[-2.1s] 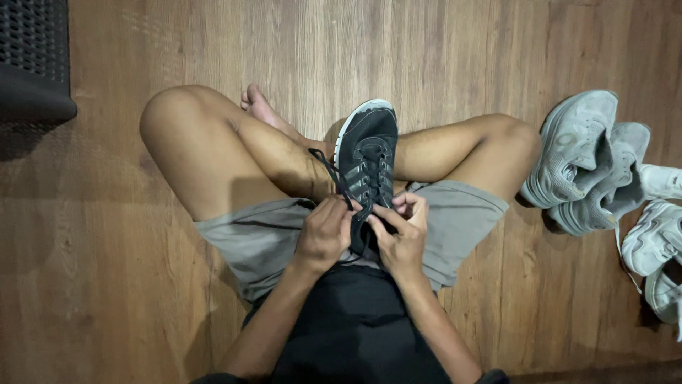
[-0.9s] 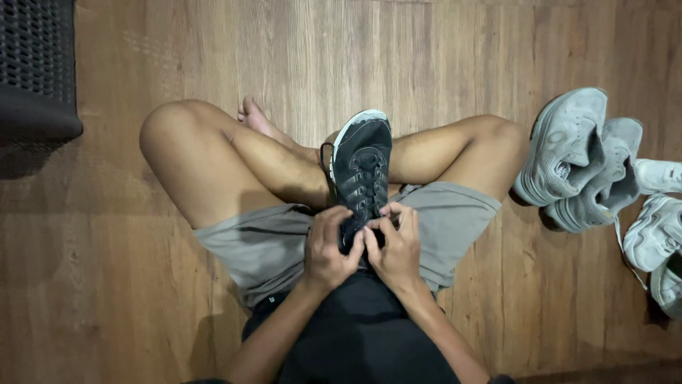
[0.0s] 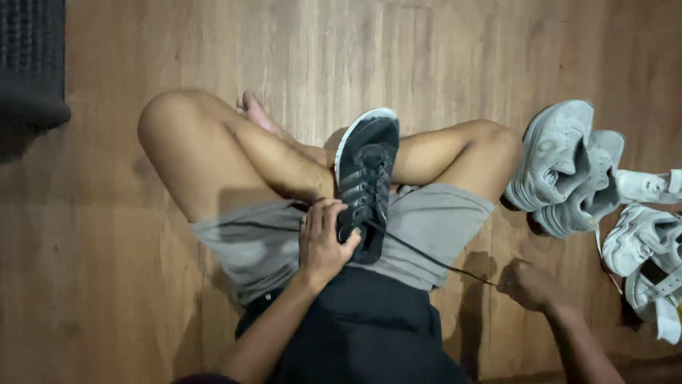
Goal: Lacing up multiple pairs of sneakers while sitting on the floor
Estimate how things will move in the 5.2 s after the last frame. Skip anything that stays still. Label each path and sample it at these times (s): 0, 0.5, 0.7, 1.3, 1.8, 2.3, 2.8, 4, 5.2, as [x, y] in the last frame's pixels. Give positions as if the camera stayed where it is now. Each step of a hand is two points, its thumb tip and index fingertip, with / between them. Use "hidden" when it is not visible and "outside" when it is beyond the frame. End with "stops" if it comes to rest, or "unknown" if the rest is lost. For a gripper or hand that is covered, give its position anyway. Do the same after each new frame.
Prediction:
black sneaker with white sole: [367, 181] [370, 181] [387, 175] stops
black shoelace: [400, 241] [376, 235] [374, 236] [353, 226] [372, 217] [390, 230] [394, 236] [374, 215] [385, 216]
left hand: [355, 231]/[345, 208] [363, 261]/[342, 258] [354, 275]/[343, 271] [267, 261]/[276, 284] [236, 256]/[255, 215] [345, 242]/[334, 242] [361, 262]/[352, 266] [381, 260]/[400, 275] [386, 210]/[399, 209]
right hand: [503, 287]/[506, 295] [468, 311]/[461, 309] [475, 311]/[469, 305] [368, 268]/[366, 252] [380, 265]/[370, 264] [437, 293]/[418, 275] [419, 311]/[393, 300] [419, 220]/[419, 185] [405, 236]/[419, 225]

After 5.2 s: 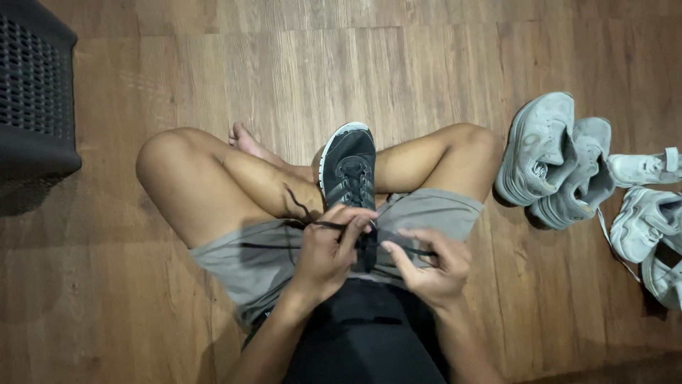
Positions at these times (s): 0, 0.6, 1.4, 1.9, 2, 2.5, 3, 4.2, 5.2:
left hand: [364, 216]/[377, 214] [392, 224]/[402, 234] [379, 209]/[375, 208] [381, 216]/[356, 215] [391, 224]/[370, 215] [371, 242]/[371, 237] [243, 242]/[230, 257] [341, 235]/[340, 247] [347, 236]/[352, 226]
right hand: [385, 239]/[396, 226] [428, 233]/[415, 231] [384, 249]/[371, 245] [367, 261]/[378, 271] [373, 248]/[382, 265] [385, 230]/[386, 240] [432, 222]/[439, 229] [381, 238]/[382, 242] [359, 252]/[357, 248]

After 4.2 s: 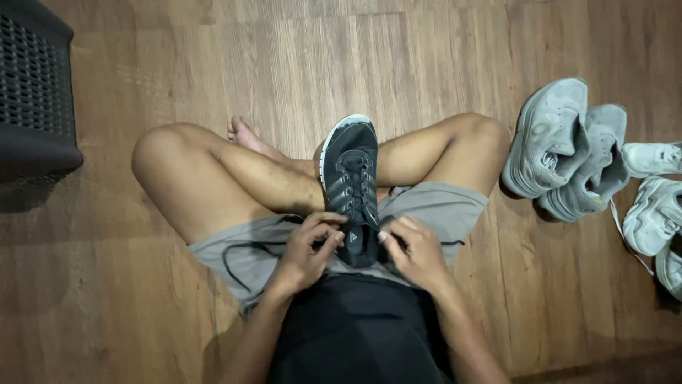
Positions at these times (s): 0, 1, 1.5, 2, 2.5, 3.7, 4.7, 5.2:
left hand: [341, 231]/[340, 244] [348, 232]/[353, 222] [354, 231]/[361, 221] [354, 231]/[360, 214] [348, 231]/[357, 206] [354, 222]/[354, 216] [355, 229]/[359, 225] [352, 222]/[358, 220]
right hand: [381, 234]/[383, 238] [359, 248]/[357, 245] [361, 241]/[355, 245] [358, 248]/[353, 249] [364, 237]/[355, 226] [373, 235]/[379, 226] [360, 224]/[360, 224] [356, 226]/[360, 223]

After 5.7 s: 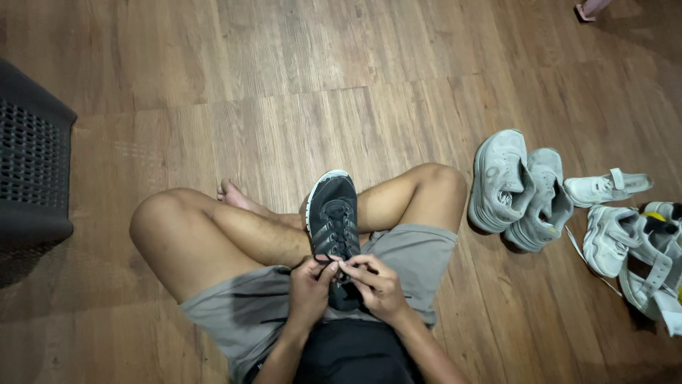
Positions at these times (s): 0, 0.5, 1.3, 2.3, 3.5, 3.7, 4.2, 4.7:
black shoelace: [336, 262] [339, 271] [345, 272] [339, 266] [346, 267] [346, 269] [345, 273] [350, 269]
left hand: [337, 263]/[339, 259] [340, 268]/[342, 265] [346, 274]/[349, 269] [349, 273]/[350, 268] [346, 276]/[350, 274] [337, 271]/[335, 271] [327, 273]/[317, 286] [312, 273]/[299, 289]
right hand: [353, 274]/[341, 266] [342, 277]/[348, 276] [356, 268]/[348, 262] [348, 270]/[341, 257] [349, 263]/[353, 264] [359, 259]/[359, 265] [369, 261]/[370, 267] [390, 257]/[392, 265]

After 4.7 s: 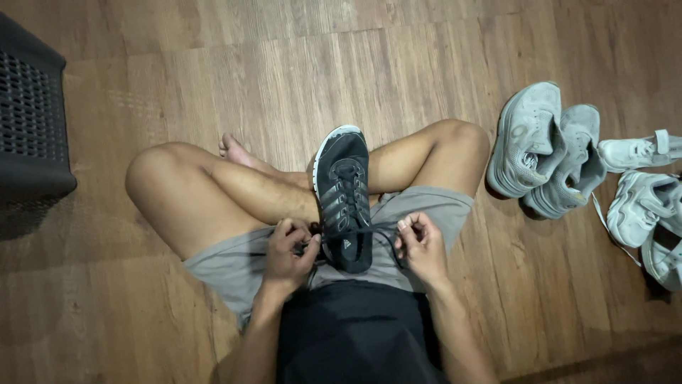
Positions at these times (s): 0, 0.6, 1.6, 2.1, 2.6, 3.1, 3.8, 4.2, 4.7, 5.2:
black shoelace: [357, 231] [352, 230] [347, 236] [347, 237] [346, 235] [346, 220] [349, 219] [348, 215] [348, 207] [347, 207]
left hand: [318, 234]/[304, 250] [314, 231]/[301, 244] [342, 255]/[345, 239] [342, 252]/[347, 250] [345, 255]/[336, 257] [349, 265]/[352, 258] [351, 260]/[359, 249] [355, 255]/[344, 255] [361, 254]/[348, 244] [361, 257]/[342, 253]
right hand: [399, 221]/[401, 228] [404, 214]/[405, 221] [353, 265]/[345, 244] [359, 257]/[346, 248] [351, 244]/[359, 239] [356, 230]/[365, 202] [354, 261]/[356, 261] [350, 254]/[348, 248] [349, 254]/[344, 245] [350, 256]/[357, 258]

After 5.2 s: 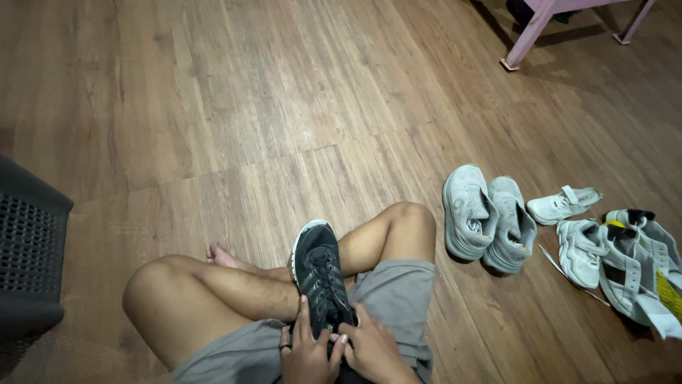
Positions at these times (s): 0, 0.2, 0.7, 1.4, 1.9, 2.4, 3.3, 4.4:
left hand: [346, 337]/[328, 337] [339, 336]/[327, 337] [338, 339]/[328, 338] [346, 336]/[333, 315] [343, 334]/[331, 313] [342, 337]/[333, 326] [338, 336]/[331, 333] [363, 366]/[334, 345]
right hand: [335, 338]/[343, 339] [334, 338]/[342, 335] [343, 338]/[341, 329] [337, 332]/[343, 324] [336, 332]/[342, 325] [335, 333]/[346, 332] [337, 335]/[344, 328] [369, 301]/[360, 300]

